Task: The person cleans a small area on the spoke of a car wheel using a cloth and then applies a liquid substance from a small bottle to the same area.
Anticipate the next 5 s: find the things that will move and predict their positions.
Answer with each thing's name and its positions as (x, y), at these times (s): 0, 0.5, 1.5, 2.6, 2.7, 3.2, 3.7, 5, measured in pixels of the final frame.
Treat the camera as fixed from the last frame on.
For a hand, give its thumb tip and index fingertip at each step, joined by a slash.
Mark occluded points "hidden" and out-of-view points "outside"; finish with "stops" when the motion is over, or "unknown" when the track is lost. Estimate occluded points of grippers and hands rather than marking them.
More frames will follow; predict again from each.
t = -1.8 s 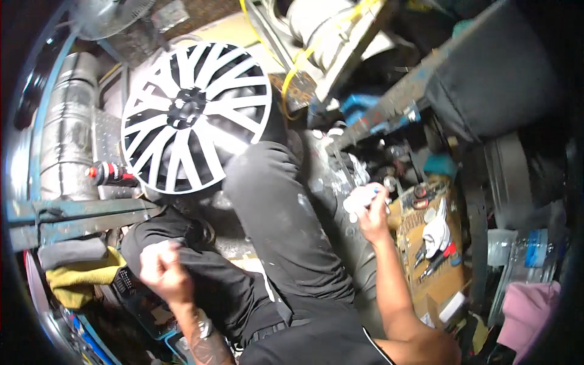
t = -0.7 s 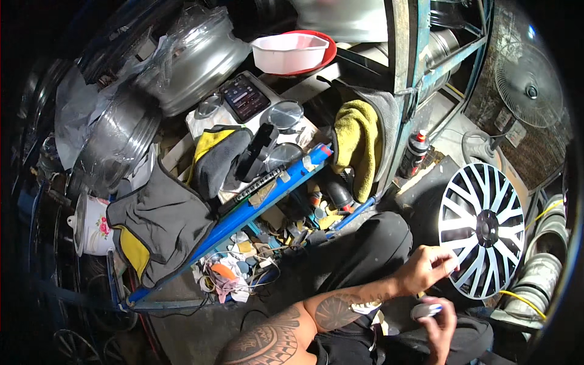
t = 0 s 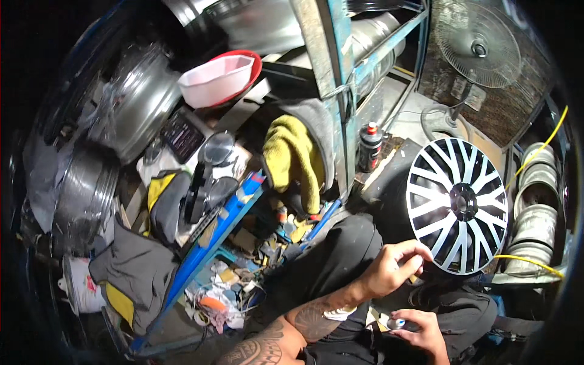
white squeeze bottle with blue needle tip: (389, 323) (415, 318) (450, 259) (445, 256) stops
left hand: (423, 259)/(428, 261) (417, 308)/(430, 310) (423, 296)/(428, 282) (430, 295)/(435, 287) stops
right hand: (405, 323)/(408, 310) (407, 320)/(412, 303) (448, 264)/(455, 254) (436, 262)/(450, 251) stops

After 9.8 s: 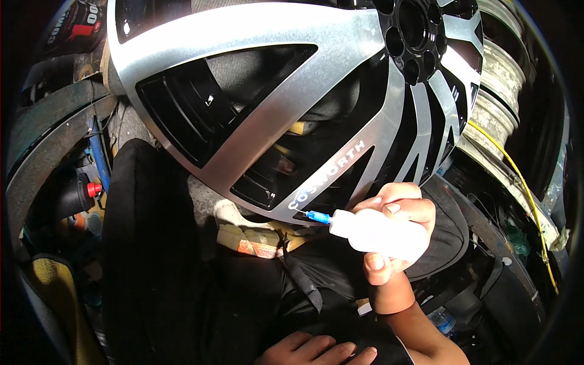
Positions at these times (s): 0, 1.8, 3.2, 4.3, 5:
white squeeze bottle with blue needle tip: (381, 233) (380, 232) (392, 226) (385, 226) (383, 229)
left hand: outside/(371, 355) outside/(370, 355) (345, 342)/(340, 338) (305, 230)/(230, 185) (298, 237)/(222, 182)
right hand: (356, 262)/(388, 208) (357, 259)/(391, 204) (378, 249)/(401, 194) (358, 245)/(399, 193) (359, 254)/(399, 200)

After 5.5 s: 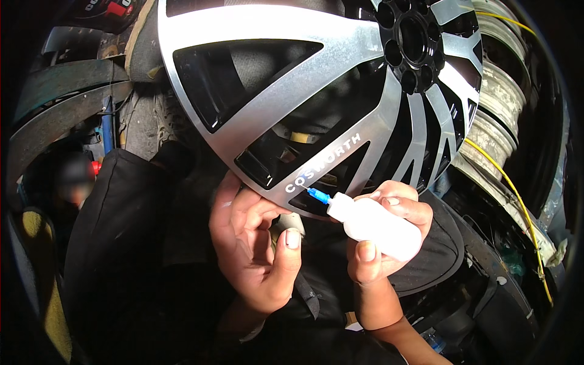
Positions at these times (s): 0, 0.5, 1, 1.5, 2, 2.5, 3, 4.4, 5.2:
left hand: (291, 227)/(227, 166) (289, 228)/(244, 171) (289, 229)/(291, 207) (289, 230)/(289, 203) (289, 231)/(280, 202) (287, 233)/(265, 195) (286, 235)/(234, 180) (283, 236)/(240, 177) (286, 238)/(236, 180)
right hand: (349, 250)/(392, 200) (349, 253)/(391, 199) (347, 253)/(391, 199) (348, 253)/(392, 201) (348, 255)/(390, 203) (351, 253)/(392, 202) (358, 243)/(393, 201) (362, 242)/(393, 202) (355, 246)/(394, 200)

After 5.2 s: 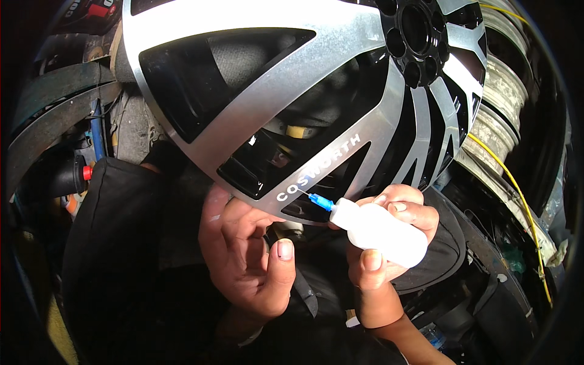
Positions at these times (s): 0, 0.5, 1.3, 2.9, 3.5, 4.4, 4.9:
white squeeze bottle with blue needle tip: (381, 232) (379, 231) (388, 245) (378, 229) stops
left hand: (282, 244)/(227, 184) (282, 245)/(219, 182) (264, 256)/(221, 207) (256, 248)/(225, 198) (262, 252)/(223, 194) (260, 256)/(222, 195) (263, 257)/(223, 196)
right hand: (355, 253)/(397, 202) (357, 253)/(398, 200) (370, 278)/(402, 214) (355, 253)/(396, 201) (351, 249)/(397, 202) stops

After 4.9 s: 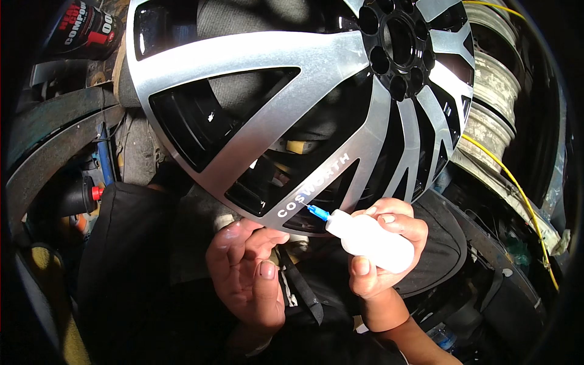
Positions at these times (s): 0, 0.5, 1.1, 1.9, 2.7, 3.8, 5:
right hand: (347, 255)/(388, 214) (345, 263)/(388, 215) stops

